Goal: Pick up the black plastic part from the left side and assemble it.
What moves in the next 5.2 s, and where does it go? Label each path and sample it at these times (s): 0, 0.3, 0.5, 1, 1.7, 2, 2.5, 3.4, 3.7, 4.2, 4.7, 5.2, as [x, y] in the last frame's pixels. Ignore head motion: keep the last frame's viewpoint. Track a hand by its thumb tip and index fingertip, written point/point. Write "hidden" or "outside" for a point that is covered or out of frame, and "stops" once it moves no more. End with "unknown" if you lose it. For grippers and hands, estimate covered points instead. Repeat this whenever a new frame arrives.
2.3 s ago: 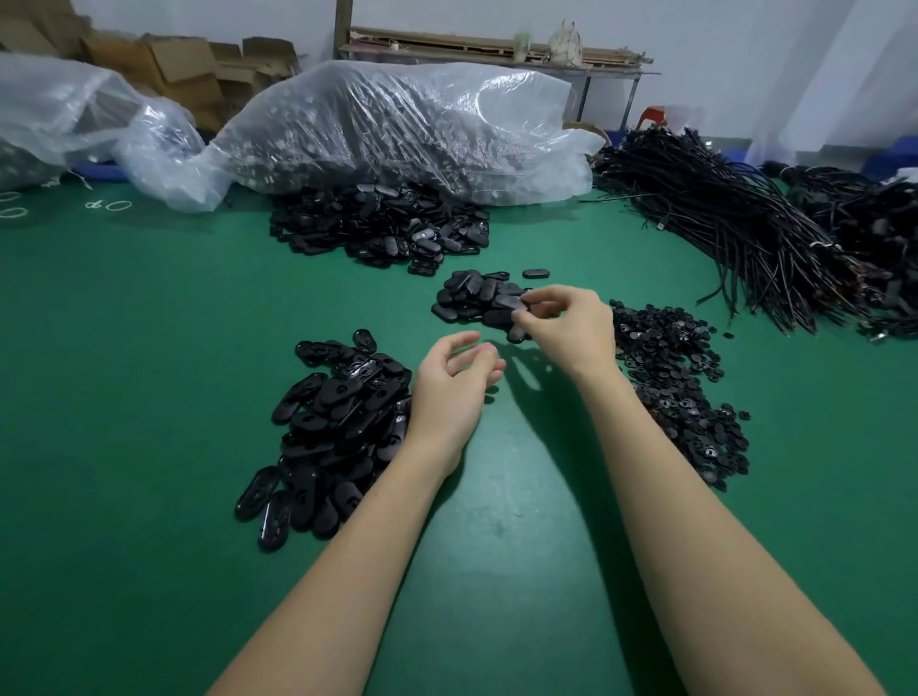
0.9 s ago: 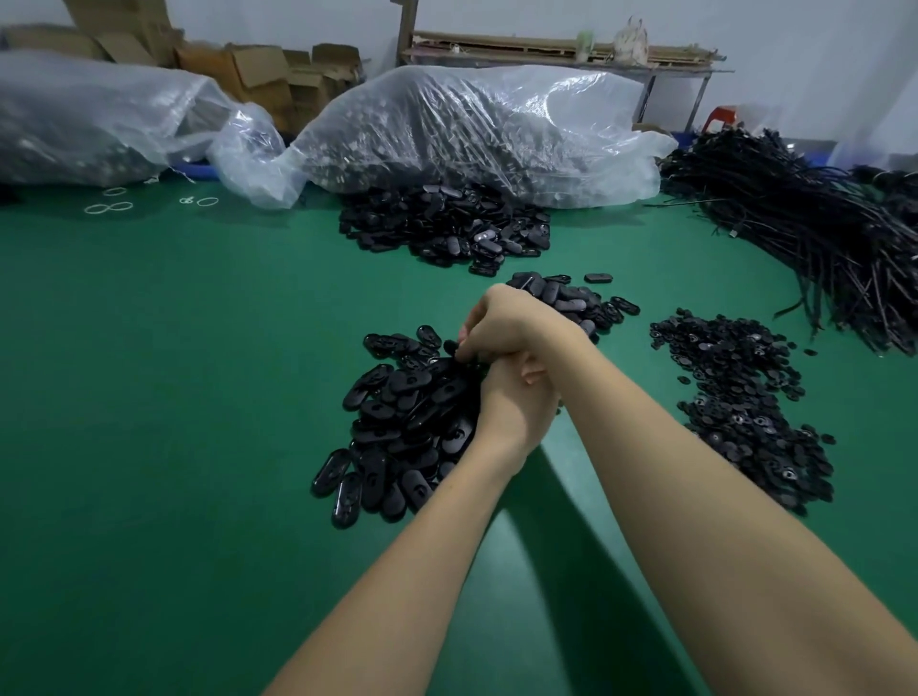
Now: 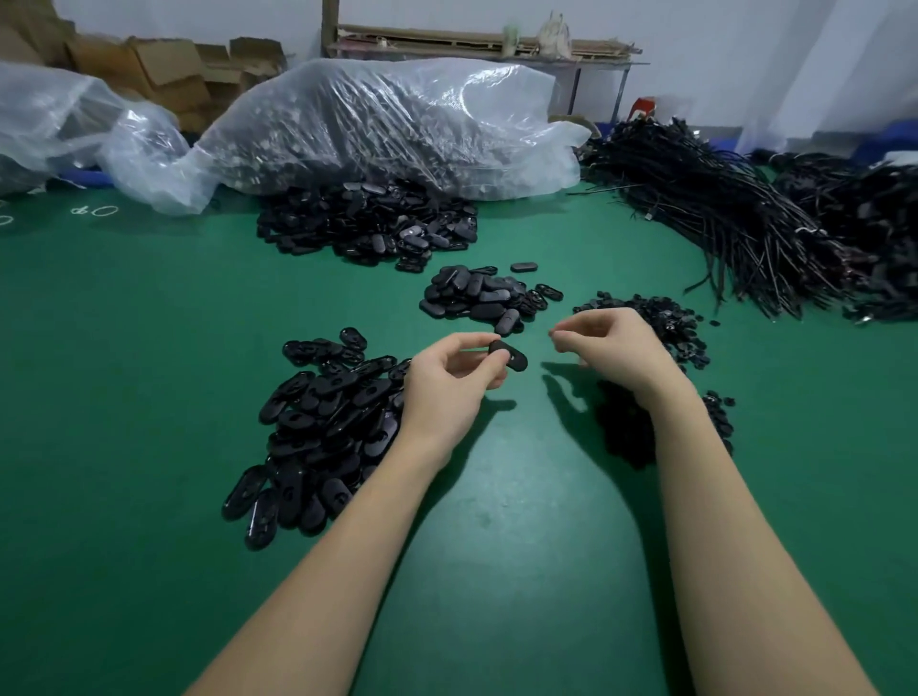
black oval plastic shell: [508, 354] [510, 353] [502, 351] [485, 338] [479, 338] [480, 330] [484, 336] [483, 353] [480, 354] [482, 299] [474, 284] [474, 284]
left hand: [504, 353]/[499, 339] [505, 351]/[492, 348] [498, 353]/[492, 336] [476, 351]/[476, 338] [467, 334]/[470, 313] [472, 337]/[469, 323] [482, 344]/[477, 332] [485, 359]/[489, 347] [483, 356]/[486, 348] [478, 344]/[469, 336] [483, 347]/[481, 342] [477, 372]/[495, 362]
right hand: [556, 333]/[549, 334] [607, 356]/[603, 353] [605, 357]/[602, 355] [502, 342]/[503, 337] [494, 330]/[495, 330] [497, 328]/[496, 329] [494, 334]/[498, 333] [497, 359]/[501, 356] [493, 358]/[498, 358] [494, 291]/[487, 290] [484, 252]/[477, 253] [463, 319]/[457, 330]

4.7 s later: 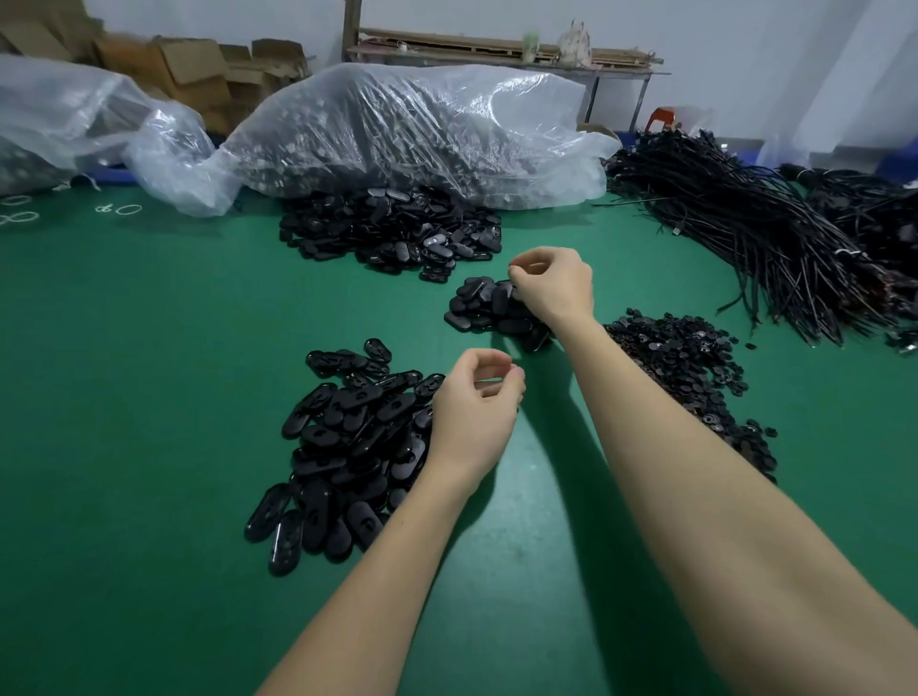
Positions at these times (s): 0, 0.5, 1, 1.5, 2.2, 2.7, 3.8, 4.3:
black oval plastic shell: hidden hidden hidden hidden [525, 359] [521, 358] [504, 348] [509, 356]
left hand: [515, 366]/[512, 361] [507, 391]/[527, 382] [478, 376]/[503, 397] [507, 370]/[506, 363] [509, 362]/[516, 363] [510, 369]/[512, 355] [493, 360]/[502, 338] [495, 348]/[491, 329]
right hand: [514, 266]/[507, 266] [493, 335]/[486, 346] [426, 378]/[445, 366] [496, 340]/[490, 334] [648, 353]/[641, 342] [645, 360]/[635, 358] [527, 356]/[530, 346] [526, 352]/[520, 337]

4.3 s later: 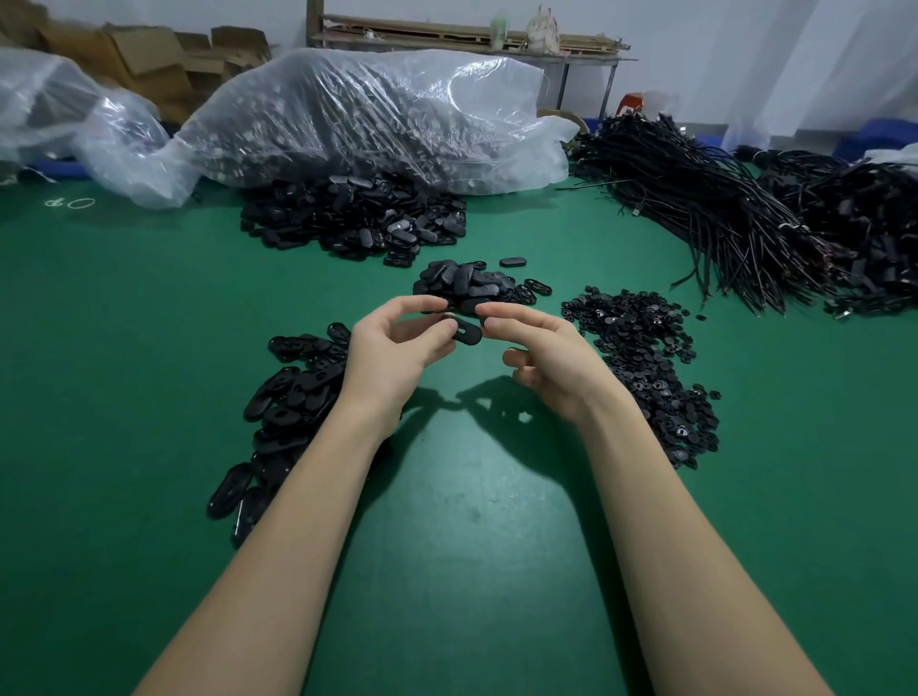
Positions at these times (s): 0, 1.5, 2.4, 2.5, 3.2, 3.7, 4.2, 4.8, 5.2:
black oval plastic shell: [465, 332] [466, 328] [457, 345] [458, 346] [462, 347] [469, 348] [471, 350] [469, 338] [474, 336]
small black round button: [482, 321] hidden hidden hidden hidden [472, 346] hidden hidden hidden
left hand: [452, 325]/[446, 306] [459, 331]/[459, 319] [458, 355]/[461, 341] [459, 356]/[460, 341] [461, 356]/[463, 343] [456, 347]/[467, 339] [460, 354]/[464, 342] [462, 343]/[460, 328] [463, 337]/[466, 326]
right hand: [482, 327]/[475, 312] [469, 328]/[481, 327] [468, 352]/[474, 348] [467, 355]/[475, 351] [470, 356]/[477, 353] [477, 349]/[476, 348] [479, 349]/[480, 341] [481, 334]/[481, 334] [482, 338]/[485, 336]

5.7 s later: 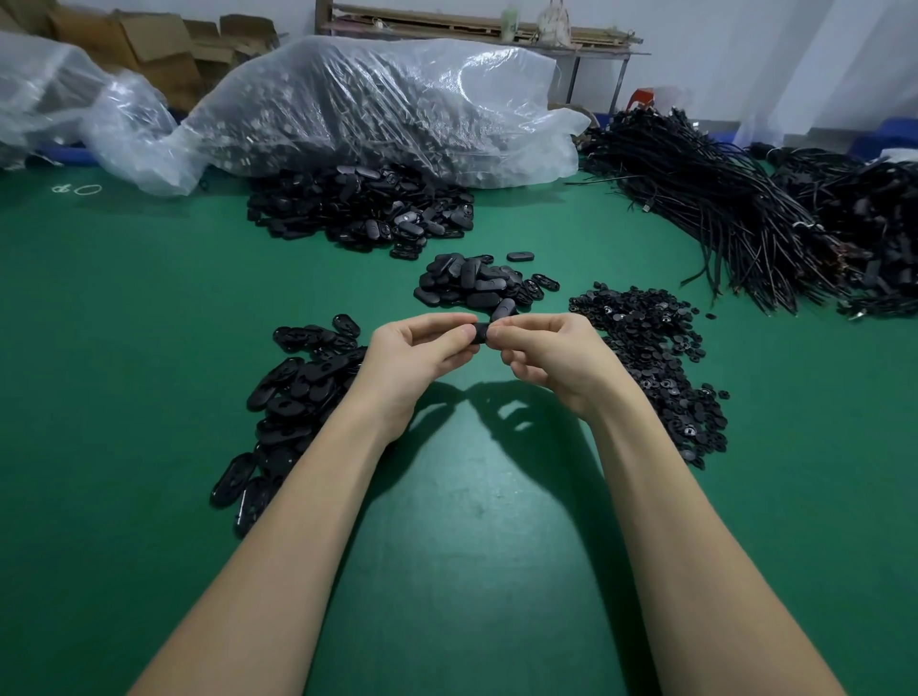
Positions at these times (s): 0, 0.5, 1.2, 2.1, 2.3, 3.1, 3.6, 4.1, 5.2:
black oval plastic shell: [480, 333] [477, 338] [465, 343] [465, 343] [467, 345] [464, 349] [464, 348] [470, 335] [479, 332]
left hand: [473, 330]/[476, 320] [466, 342]/[475, 330] [464, 351]/[471, 338] [466, 353]/[473, 337] [468, 355]/[475, 340] [465, 357]/[472, 342] [466, 352]/[471, 340] [471, 349]/[470, 323] [483, 348]/[481, 325]
right hand: [487, 337]/[490, 335] [478, 341]/[492, 337] [477, 351]/[482, 346] [474, 354]/[483, 351] [475, 357]/[485, 352] [474, 361]/[482, 356] [473, 359]/[481, 354] [501, 334]/[495, 327] [488, 336]/[489, 332]

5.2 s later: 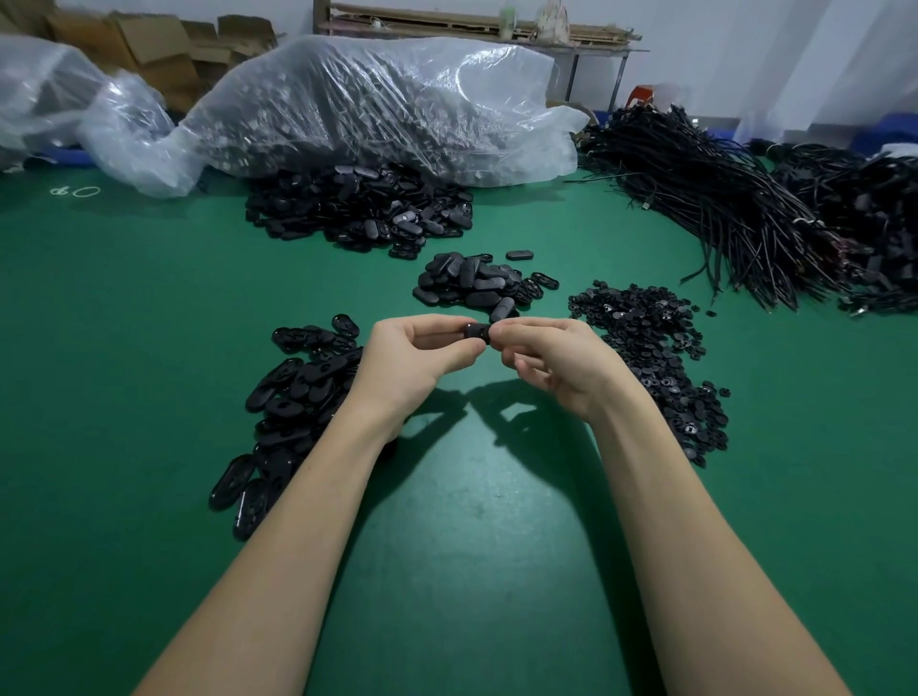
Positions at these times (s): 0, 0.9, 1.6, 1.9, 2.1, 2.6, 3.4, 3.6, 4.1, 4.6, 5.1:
black oval plastic shell: [478, 332] [472, 329] [464, 341] [463, 341] [463, 337] [484, 297] stops
left hand: [482, 347]/[480, 325] [472, 344]/[476, 327] [465, 352]/[470, 340] [465, 350]/[469, 340] [463, 345]/[469, 335] [478, 324]/[459, 305] [389, 332]/[389, 314] [381, 348]/[381, 340] [469, 313]/[485, 301] [478, 348]/[473, 328] [465, 341]/[456, 327]
right hand: [488, 335]/[488, 331] [479, 334]/[489, 326] [478, 350]/[482, 344] [476, 354]/[483, 348] [475, 346]/[480, 343] [504, 294]/[502, 291] [490, 310]/[477, 309] [480, 319]/[469, 321] [503, 321]/[493, 324] [594, 323]/[591, 320] [526, 316]/[522, 318]

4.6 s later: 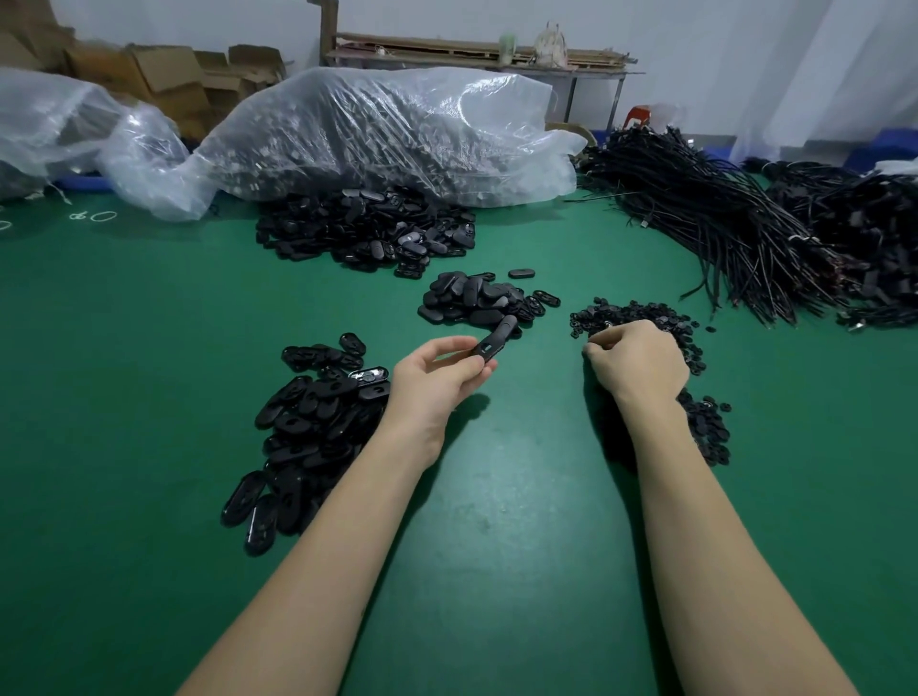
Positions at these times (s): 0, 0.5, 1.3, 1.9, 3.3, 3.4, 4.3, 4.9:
black oval plastic shell: [488, 346] [484, 354] [479, 357] [484, 354] [469, 362] stops
small black round button: hidden [522, 338] [492, 355] [493, 349] hidden hidden hidden hidden
left hand: [482, 365]/[476, 346] [469, 358]/[460, 345] [472, 370]/[474, 350] [476, 371]/[477, 350] [470, 372]/[473, 361] stops
right hand: [596, 340]/[592, 336] [528, 334]/[525, 335] [500, 357]/[496, 354] [495, 349]/[497, 348] [479, 375]/[484, 363] [476, 374]/[484, 365] [480, 378]/[486, 374] [477, 376]/[483, 372]

